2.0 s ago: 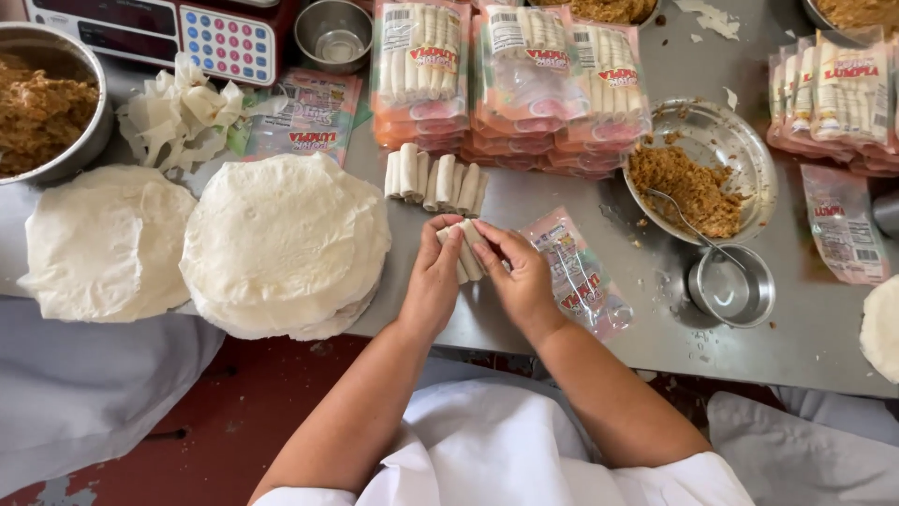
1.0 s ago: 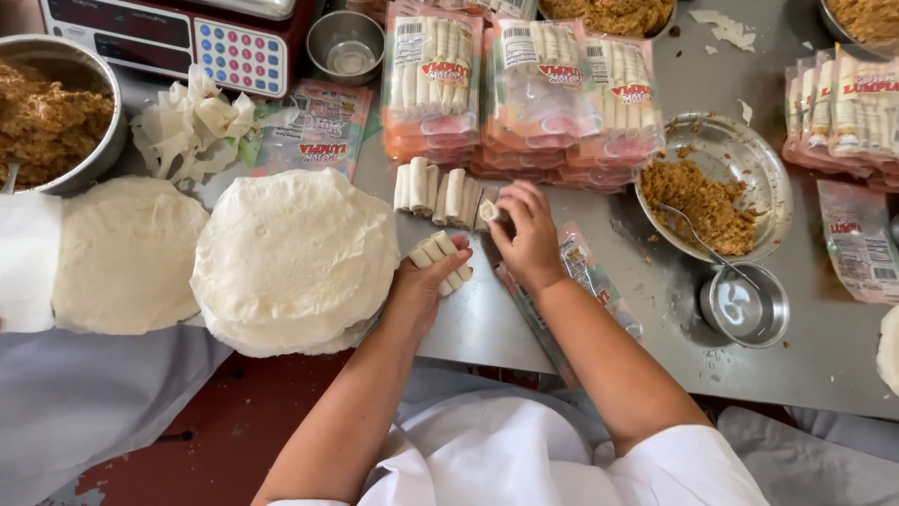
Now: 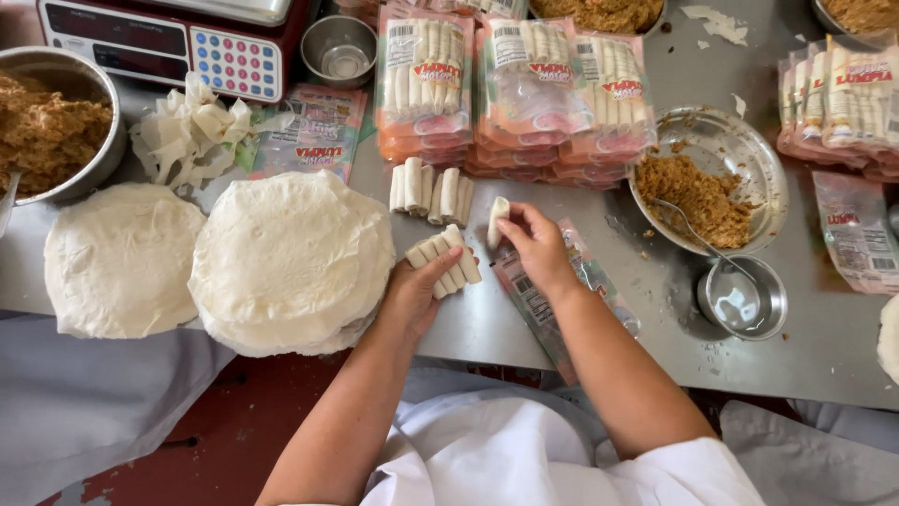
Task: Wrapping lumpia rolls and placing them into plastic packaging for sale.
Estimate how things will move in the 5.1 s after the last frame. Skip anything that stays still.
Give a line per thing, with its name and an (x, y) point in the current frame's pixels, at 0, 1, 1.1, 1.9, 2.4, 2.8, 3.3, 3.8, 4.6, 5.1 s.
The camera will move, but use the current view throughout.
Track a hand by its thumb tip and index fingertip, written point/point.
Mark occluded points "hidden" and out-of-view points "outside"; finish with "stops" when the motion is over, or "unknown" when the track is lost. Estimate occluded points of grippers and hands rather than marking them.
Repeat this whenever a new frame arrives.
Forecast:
bunch of lumpia rolls: (444, 261) (563, 272) (589, 280) (653, 353) (618, 371) (623, 367) (627, 344) (602, 286) (658, 226) (775, 223)
printed plastic lumpia bag: (573, 292) (573, 292) (573, 292) (552, 277) (551, 281) (560, 279) (547, 276) (562, 259) (656, 230) (774, 236)
left hand: (465, 242)/(460, 240) (559, 246)/(572, 256) (587, 255)/(592, 262) (588, 355)/(581, 339) (593, 328)/(582, 329) (619, 348)/(627, 335) (623, 336)/(635, 326) (625, 336)/(637, 331) (717, 388)/(735, 412) (669, 364)/(724, 357)
right hand: (497, 223)/(498, 205) (561, 297)/(595, 252) (575, 306)/(621, 262) (636, 375)/(698, 348) (610, 396)/(641, 341) (604, 389)/(637, 341) (598, 361)/(629, 308) (608, 333)/(628, 290) (642, 275)/(704, 226) (628, 269)/(708, 215)

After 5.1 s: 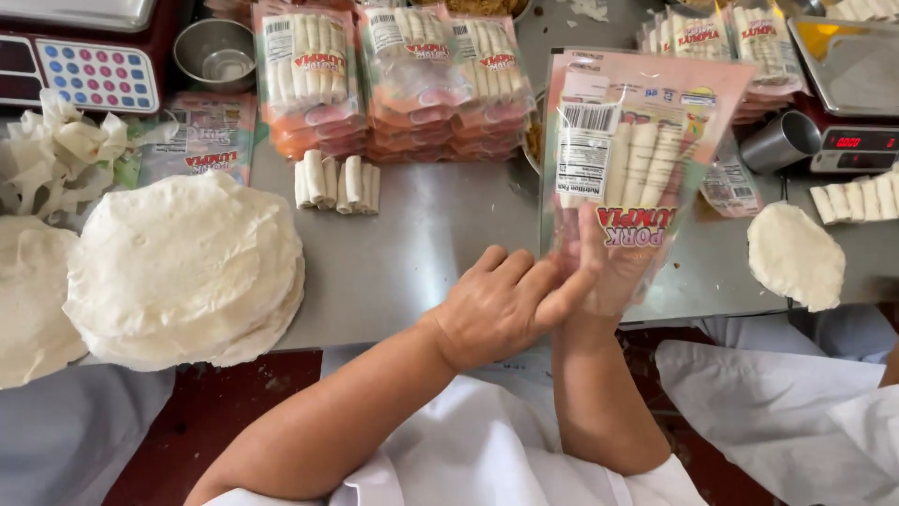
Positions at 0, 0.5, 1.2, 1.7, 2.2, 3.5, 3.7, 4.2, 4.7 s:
bunch of lumpia rolls: (625, 163) (574, 203) (374, 306) (371, 301) (365, 255) (422, 265) (420, 263) (418, 258) (444, 271)
printed plastic lumpia bag: (629, 176) (576, 240) (399, 334) (398, 328) (394, 268) (441, 279) (443, 278) (442, 273) (460, 293)
single lumpia roll: hidden hidden hidden hidden (525, 264) (475, 265) (469, 260) (463, 250) hidden
left hand: (558, 297)/(598, 279) (529, 320)/(503, 240) (370, 306)/(373, 293) (366, 296)/(371, 288) (355, 246)/(356, 233) (374, 292)/(379, 215) (371, 279)/(374, 212) (375, 261)/(389, 204) (425, 290)/(415, 240)
right hand: (519, 226)/(576, 167) (499, 252)/(569, 185) (458, 248)/(448, 245) (337, 194)/(325, 189) (523, 273)/(528, 253) (501, 302)/(485, 291) (500, 292)/(490, 284) (513, 305)/(506, 268) (516, 316)/(507, 287)

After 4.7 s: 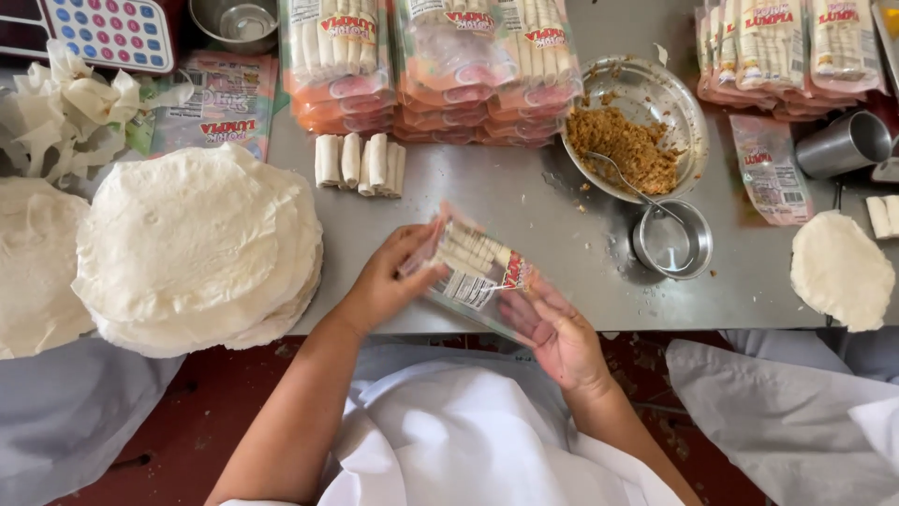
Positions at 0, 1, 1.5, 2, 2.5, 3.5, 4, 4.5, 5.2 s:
bunch of lumpia rolls: (465, 253) (455, 259) (454, 249) (404, 228) (400, 220) (446, 245) (437, 276) (386, 251) (398, 226)
printed plastic lumpia bag: (480, 277) (471, 278) (467, 268) (427, 254) (421, 244) (464, 272) (454, 295) (407, 275) (417, 246)
single lumpia roll: hidden hidden hidden (515, 307) (550, 273) (533, 279) (522, 282) (522, 282) (542, 304)
left hand: (444, 272)/(436, 218) (410, 322)/(386, 297) (440, 255)/(420, 248) (397, 241)/(401, 220) (394, 243)/(388, 212) (421, 255)/(429, 226) (431, 259)/(445, 231) (384, 245)/(393, 233) (384, 225)/(389, 209)
right hand: (538, 306)/(531, 274) (513, 308)/(509, 270) (500, 289)/(500, 258) (532, 326)/(527, 298) (540, 302)/(549, 277) (494, 318)/(496, 257) (441, 314)/(446, 242) (493, 352)/(479, 319) (542, 315)/(549, 290)

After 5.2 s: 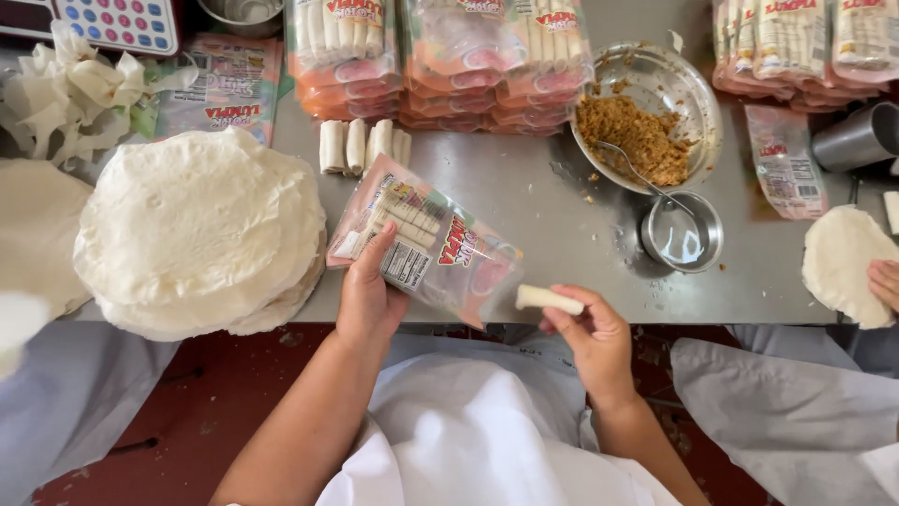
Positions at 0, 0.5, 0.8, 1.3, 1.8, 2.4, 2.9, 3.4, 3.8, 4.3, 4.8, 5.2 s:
bunch of lumpia rolls: (406, 219) (438, 254) (455, 285) (458, 238) (487, 239) (512, 262) (509, 256) (507, 249) (517, 263) (529, 248) (515, 243) (515, 245)
printed plastic lumpia bag: (424, 240) (462, 262) (474, 278) (472, 251) (485, 249) (514, 289) (518, 283) (517, 279) (527, 290) (536, 282) (515, 273) (515, 271)
left hand: (392, 218)/(397, 203) (399, 276)/(422, 222) (410, 323)/(425, 250) (417, 260)/(435, 207) (454, 249)/(468, 215) (461, 236)/(415, 179) (492, 262)/(503, 236) (492, 266)/(491, 232) (510, 235)/(512, 226) (520, 273)/(540, 243) (488, 305)/(499, 267) (510, 323)/(513, 314)
right hand: (548, 313)/(556, 287) (541, 318)/(547, 277) (550, 322)/(564, 266) (545, 309)/(547, 260) (544, 338)/(548, 272) (542, 343)/(548, 297) (517, 327)/(509, 301) (512, 323)/(509, 281) (519, 337)/(519, 310) (507, 329)/(513, 297) (489, 315)/(485, 283) (570, 376)/(558, 378)

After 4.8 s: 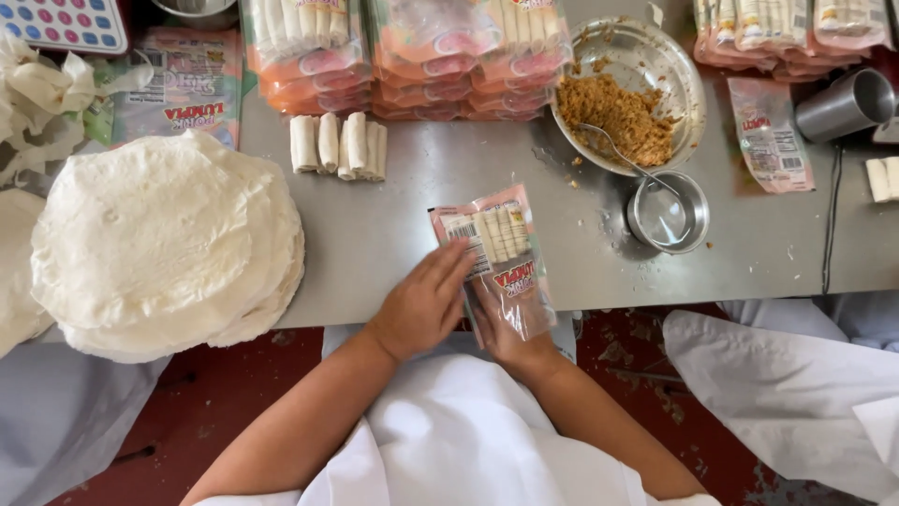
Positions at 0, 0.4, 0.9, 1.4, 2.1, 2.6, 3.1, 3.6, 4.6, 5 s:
bunch of lumpia rolls: (494, 235) (495, 237) outside outside outside stops
printed plastic lumpia bag: (496, 266) (496, 263) outside outside (309, 3) stops
printed plastic lumpia bag: (180, 87) (180, 87) (180, 87) (180, 87) (180, 87) (204, 86) (155, 80) (434, 208) (451, 244) (456, 243)
left hand: (470, 300)/(479, 261) (493, 318)/(496, 308) outside (273, 46)/(272, 55) outside (202, 147)/(189, 144) (157, 78)/(152, 97) (464, 295)/(448, 282) (485, 292)/(482, 290) (504, 324)/(513, 304)
right hand: (472, 309)/(466, 278) (556, 368)/(544, 371) (576, 345)/(563, 350) (548, 343)/(540, 342) (532, 338)/(525, 336) (534, 339)/(527, 337) (531, 333)/(523, 334) (489, 266)/(480, 262) (494, 300)/(489, 291) (518, 314)/(515, 264)

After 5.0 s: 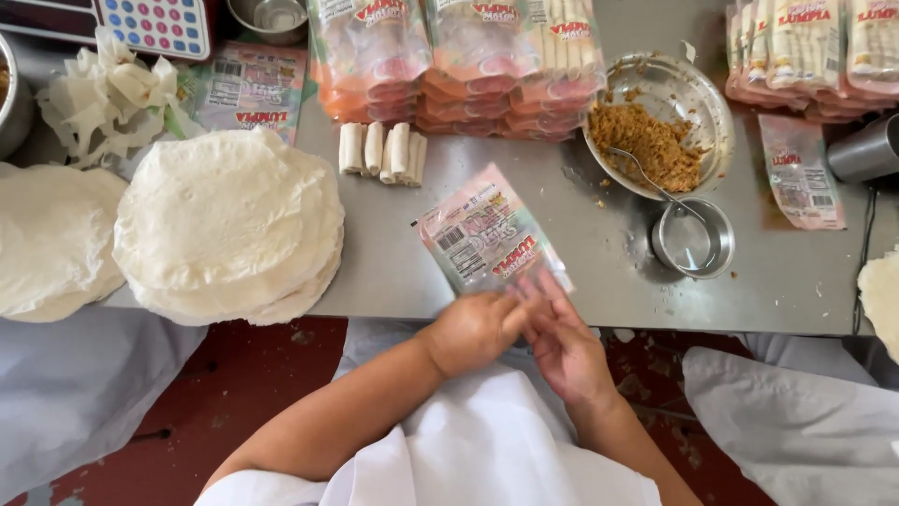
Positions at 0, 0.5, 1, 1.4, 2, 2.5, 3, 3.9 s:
printed plastic lumpia bag: (492, 239) (516, 253) (518, 229) (483, 205) stops
bunch of lumpia rolls: hidden hidden hidden hidden (407, 153) (435, 187) (403, 230) (400, 215)
left hand: (527, 328)/(538, 309) (563, 370)/(586, 366) (465, 217)/(471, 217) (383, 132)/(377, 134) (389, 152)/(381, 138) (420, 179)/(380, 140) (385, 207)/(394, 202) (382, 194)/(391, 189)
right hand: (542, 321)/(541, 273) (569, 288)/(536, 260) (600, 307)/(573, 285) (507, 228)/(499, 213) (420, 162)/(417, 152) (444, 181)/(441, 154) (412, 191)/(398, 170) (407, 220)/(404, 187)

